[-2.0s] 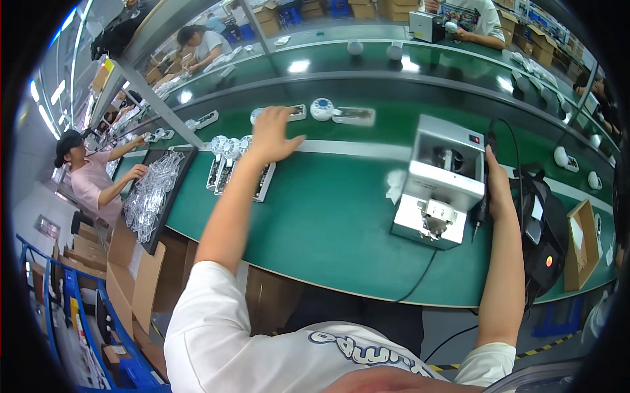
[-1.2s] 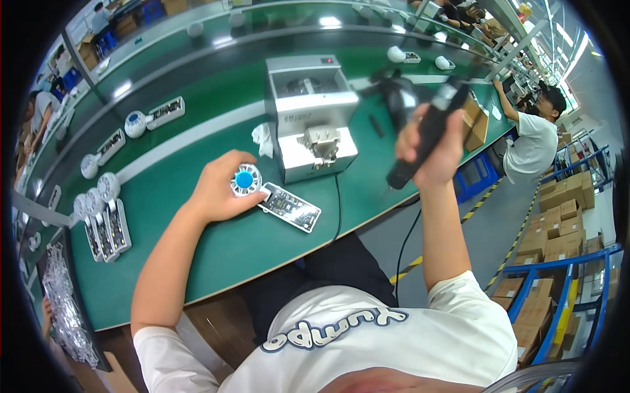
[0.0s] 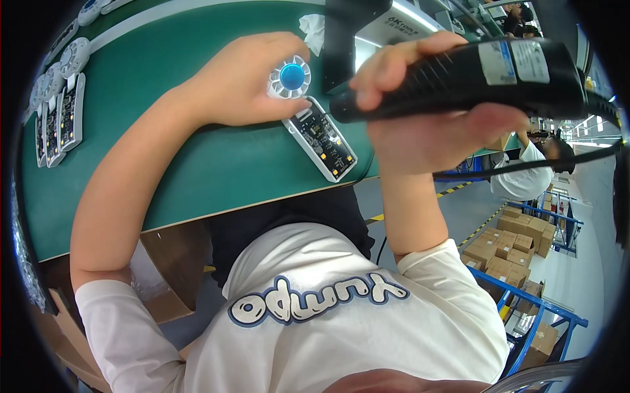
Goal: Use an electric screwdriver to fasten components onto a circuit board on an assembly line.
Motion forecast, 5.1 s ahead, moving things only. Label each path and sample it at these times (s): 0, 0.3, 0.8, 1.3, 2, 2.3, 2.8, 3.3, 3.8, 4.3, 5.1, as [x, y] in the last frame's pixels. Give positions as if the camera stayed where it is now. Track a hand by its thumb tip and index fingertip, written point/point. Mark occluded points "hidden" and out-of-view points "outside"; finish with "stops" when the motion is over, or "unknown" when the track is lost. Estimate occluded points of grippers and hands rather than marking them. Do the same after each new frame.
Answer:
black electric screwdriver: [458, 84] [506, 134] [502, 123] [454, 116] [518, 122] [497, 149] [479, 140] [513, 123] [475, 168] [462, 126] [430, 142]
white handheld fan with blue hub: [311, 120] [307, 124] [313, 122] [320, 125] [311, 117] [304, 105] [310, 104] [305, 111] [305, 108] [300, 103] outside
left hand: [295, 101]/[303, 62] [293, 105]/[296, 68] [291, 102]/[298, 63] [304, 100]/[310, 61] [283, 95]/[292, 57] [274, 86]/[279, 48] [280, 80]/[287, 42] [273, 85]/[279, 49] [281, 85]/[285, 49] [275, 80]/[279, 42] outside/[108, 6]
right hand: [523, 144]/[431, 19] [558, 216]/[542, 93] [562, 195]/[528, 65] [548, 217]/[456, 31] [558, 191]/[530, 69] [548, 214]/[520, 102] [528, 188]/[473, 77] [546, 194]/[535, 78] [524, 230]/[483, 107] [521, 167]/[460, 84] [463, 134]/[440, 119]

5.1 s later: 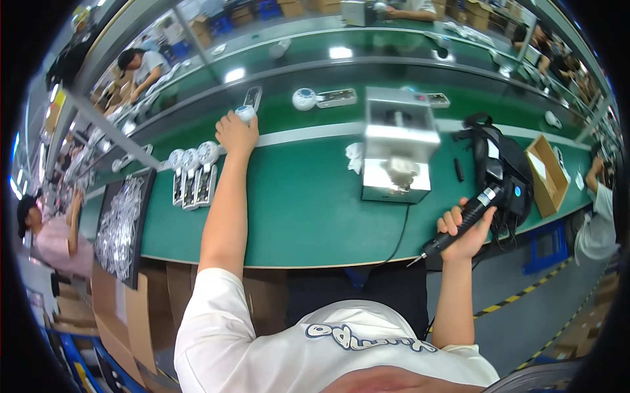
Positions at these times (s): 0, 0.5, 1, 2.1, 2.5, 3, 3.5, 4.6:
black electric screwdriver: [461, 224] [461, 222] [485, 167] [388, 180] [454, 173] [370, 202] [356, 209] [422, 217]
white handheld fan with blue hub: [250, 105] [233, 121] [233, 121] [233, 121] [233, 121] hidden hidden hidden
white handheld fan with exposed circuit board: [206, 176] [210, 181] [338, 216] [344, 226] [344, 227] [348, 224] [346, 226] [345, 211]
left hand: [249, 121]/[225, 122] [217, 162]/[219, 147] [338, 190]/[334, 168] [342, 212]/[347, 181] [339, 210]/[344, 180] [343, 204]/[345, 175] [345, 207]/[346, 177] [334, 193]/[332, 168]
right hand: [493, 207]/[463, 200] [497, 209]/[465, 191] [535, 203]/[481, 135] [457, 212]/[362, 160] [510, 223]/[446, 125] [439, 257]/[349, 153] [424, 267]/[326, 158] [486, 259]/[409, 167]

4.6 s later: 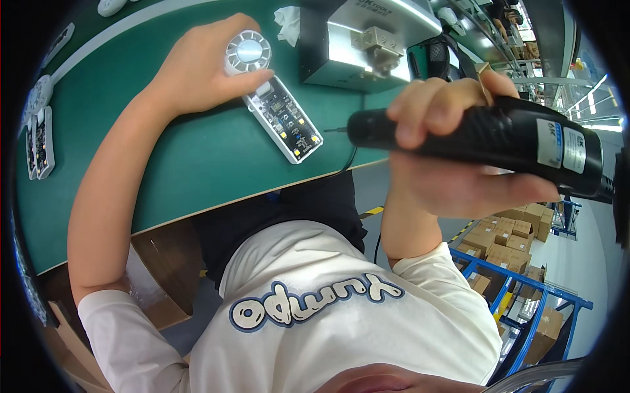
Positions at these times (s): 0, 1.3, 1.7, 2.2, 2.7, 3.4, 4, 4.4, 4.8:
black electric screwdriver: [477, 138] [476, 137] [442, 161] [433, 171] [440, 124] [413, 120] [444, 115] [517, 91] [467, 92]
white handheld fan with exposed circuit board: [274, 101] [248, 114] [219, 123] [188, 135] [223, 4] hidden hidden hidden hidden
white handheld fan with exposed circuit board: [43, 131] [43, 131] [43, 131] [43, 131] [43, 131] [36, 138] [225, 69] [294, 110] [289, 115]
right hand: [544, 212]/[499, 68] [545, 207]/[503, 66] [527, 240]/[455, 74] [521, 251]/[440, 88] [487, 123]/[453, 94] [454, 110]/[421, 94] [488, 121]/[458, 92] [543, 155]/[520, 46] [565, 164]/[504, 17]

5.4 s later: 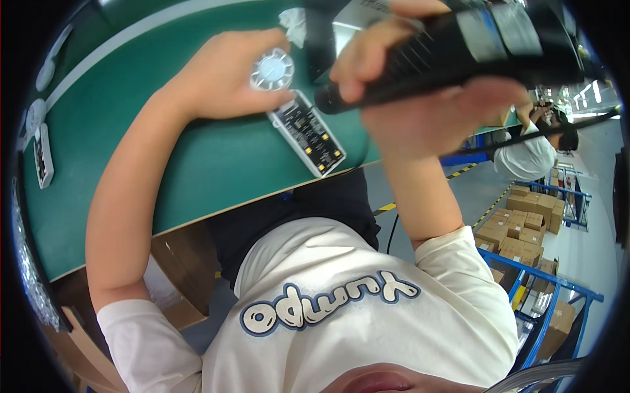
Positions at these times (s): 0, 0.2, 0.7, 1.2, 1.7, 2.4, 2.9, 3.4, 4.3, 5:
black electric screwdriver: [448, 59] [518, 93] [465, 97] [423, 59] [508, 76] [460, 119] [523, 99] [467, 151] [445, 116] [423, 113]
white handheld fan with exposed circuit board: [297, 116] [299, 114] [288, 108] [286, 110] [282, 111] [265, 102] [282, 108] [249, 111] outside hidden
white handheld fan with exposed circuit board: [41, 145] [41, 145] [41, 145] [41, 145] [41, 145] [41, 145] [41, 145] [41, 145] [41, 145] [43, 119]
left hand: [280, 91]/[282, 52] [276, 91]/[280, 53] [278, 81]/[278, 44] [286, 85]/[279, 43] [273, 85]/[272, 49] [265, 74]/[262, 38] [259, 79]/[259, 42] [267, 73]/[265, 37] outside unknown
right hand: [542, 114]/outside [569, 192]/[543, 49] [570, 190]/[485, 8] [551, 139]/outside [570, 154]/[521, 35] [537, 185]/[459, 47] [558, 184]/[536, 51] [552, 222]/[490, 64] [492, 111]/[459, 89] [462, 105]/[429, 90]

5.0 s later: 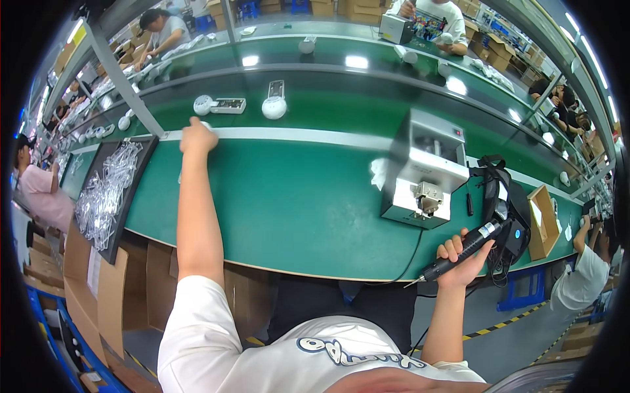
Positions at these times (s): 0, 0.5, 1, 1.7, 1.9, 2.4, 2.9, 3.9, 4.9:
black electric screwdriver: [461, 252] [487, 243] [484, 193] [441, 183] [437, 180] [492, 199] [463, 208] [500, 215] [449, 237]
white handheld fan with exposed circuit board: [197, 142] [357, 207] [368, 222] [370, 220] [370, 219] [371, 222] [369, 220] [370, 222] [365, 219]
left hand: [217, 132]/[197, 118] [365, 191]/[357, 161] [369, 205]/[367, 176] [374, 206]/[373, 179] [372, 205]/[374, 177] [373, 205]/[373, 180] [372, 204]/[372, 179] [372, 205]/[372, 180] [366, 199]/[364, 175]
right hand: [494, 243]/[466, 232] [523, 252]/[484, 222] [513, 215]/[465, 164] [472, 198]/[422, 158] [468, 193]/[419, 159] [535, 239]/[481, 164] [517, 248]/[456, 163] [536, 267]/[495, 175] [495, 277]/[441, 200]

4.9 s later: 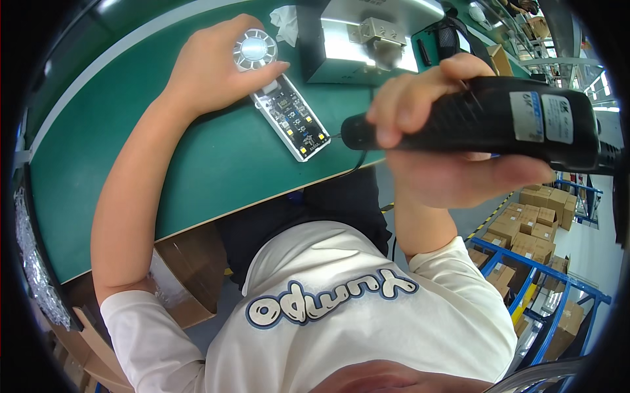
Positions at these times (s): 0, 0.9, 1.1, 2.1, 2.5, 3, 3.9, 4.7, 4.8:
black electric screwdriver: [472, 120] [517, 54] [485, 118] [431, 152] [468, 97] [445, 109] outside stops
white handheld fan with exposed circuit board: [282, 101] [278, 92] [282, 94] [285, 92] [265, 94] [113, 10] [88, 20] stops
silver screw feeder machine: [364, 34] [364, 34] [364, 34] [364, 34] [364, 34] [364, 34] outside [297, 27] [297, 26]
left hand: [272, 67]/[259, 33] [271, 60]/[259, 28] [272, 61]/[257, 29] [283, 53]/[255, 25] [257, 58]/[243, 24] [112, 22]/[84, 47] [273, 24]/[277, 15] [240, 103]/[225, 77] [240, 103]/[228, 81]
right hand: [541, 194]/[459, 47] [595, 148]/outside [563, 192]/[475, 32] [552, 264]/[427, 30] [524, 107]/[477, 61] [489, 90]/[448, 82] outside outside/[379, 8] outside/[378, 7]

